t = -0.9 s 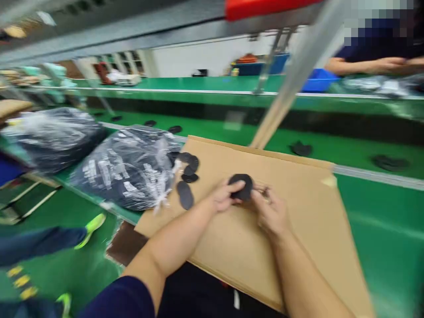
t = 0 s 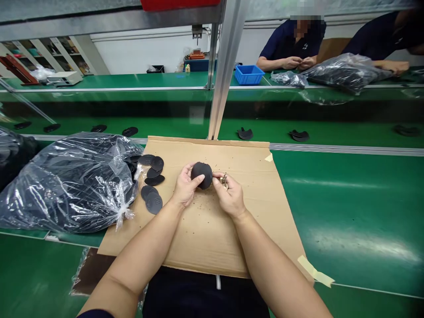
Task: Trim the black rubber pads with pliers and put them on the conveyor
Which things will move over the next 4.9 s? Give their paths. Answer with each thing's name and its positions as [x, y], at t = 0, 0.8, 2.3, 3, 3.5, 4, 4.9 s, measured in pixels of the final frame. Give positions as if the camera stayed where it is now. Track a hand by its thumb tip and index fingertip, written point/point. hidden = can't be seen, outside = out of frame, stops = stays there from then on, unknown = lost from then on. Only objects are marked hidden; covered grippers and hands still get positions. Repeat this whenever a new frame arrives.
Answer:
pliers with cream handles: [225, 181] [222, 186] [216, 188] [226, 184] [221, 185] [216, 186] [224, 183]
stack of black rubber pads: [201, 175] [206, 184] [207, 182] [209, 180] [101, 266] [90, 280] [96, 296]
left hand: [204, 176]/[196, 164] [208, 185]/[202, 170] [202, 180]/[200, 174] [209, 187]/[203, 170] [96, 272]/[112, 244] [98, 272]/[93, 270] [102, 295]/[110, 282]
right hand: [214, 180]/[211, 176] [218, 186]/[213, 186] [210, 185]/[206, 179] [208, 187]/[210, 180] unknown

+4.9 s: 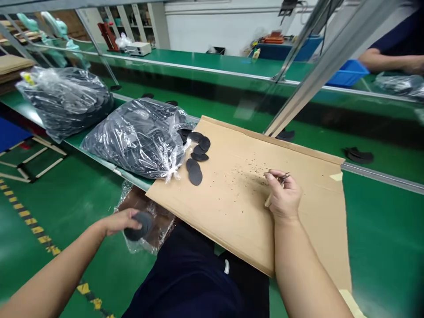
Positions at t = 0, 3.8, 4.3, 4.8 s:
pliers with cream handles: [279, 182] hidden [268, 173] [261, 173]
stack of black rubber pads: [138, 225] [218, 109] stops
stack of black rubber pads: [286, 135] hidden [234, 164] [233, 164]

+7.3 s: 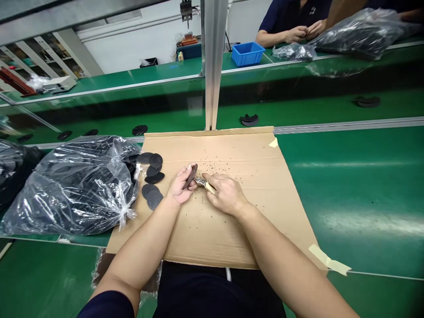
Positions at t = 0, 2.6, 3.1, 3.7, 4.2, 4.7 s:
pliers with cream handles: [204, 183] hidden hidden [212, 166] [218, 165] [217, 169]
stack of black rubber pads: [191, 176] hidden hidden [186, 166] [195, 169] [196, 164]

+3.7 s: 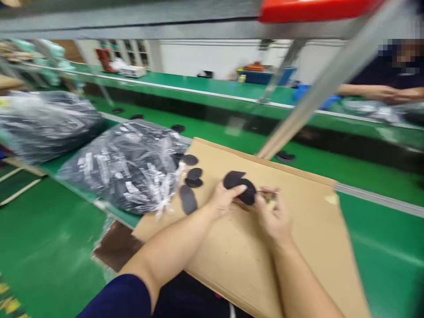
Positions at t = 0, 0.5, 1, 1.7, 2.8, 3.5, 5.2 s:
pliers with cream handles: [272, 200] [278, 202] [275, 206] [276, 203] [272, 206] [267, 215] [276, 206]
stack of black rubber pads: [238, 186] [244, 194] [248, 188] [244, 194] [246, 196] [245, 198] [210, 133]
left hand: [252, 188]/[249, 177] [258, 204]/[253, 186] [257, 198]/[251, 191] [257, 198]/[252, 190] [258, 201]/[255, 194] [251, 195]/[251, 197] unknown
right hand: [262, 197]/[263, 192] [261, 200]/[266, 194] [261, 201]/[263, 194] [262, 199]/[262, 199] [258, 199]/[259, 206] [259, 206]/[252, 199] [264, 197]/[267, 194]

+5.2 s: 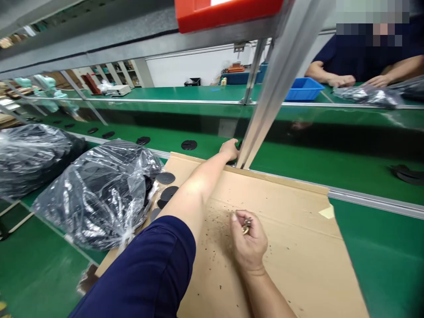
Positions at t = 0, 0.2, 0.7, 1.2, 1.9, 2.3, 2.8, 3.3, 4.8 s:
pliers with cream handles: [246, 227] [251, 223] [247, 222] [225, 222] [226, 219] [226, 219] [227, 222] [217, 228] [216, 231]
stack of black rubber pads: hidden [227, 134] [195, 216] [197, 211] [199, 212] [199, 211] [202, 208] [203, 220] [204, 227]
right hand: [232, 217]/[236, 213] [234, 213]/[249, 207] [230, 217]/[246, 198] [219, 224]/[225, 208] [227, 224]/[227, 208] [233, 228]/[227, 209] [226, 228]/[226, 211] [217, 233]/[216, 214] [221, 242]/[212, 224]

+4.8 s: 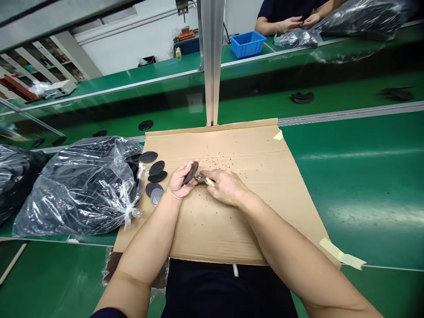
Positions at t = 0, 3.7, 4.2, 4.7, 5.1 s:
pliers with cream handles: [204, 178] hidden hidden hidden [219, 166]
stack of black rubber pads: [191, 172] hidden hidden [198, 169] [198, 167]

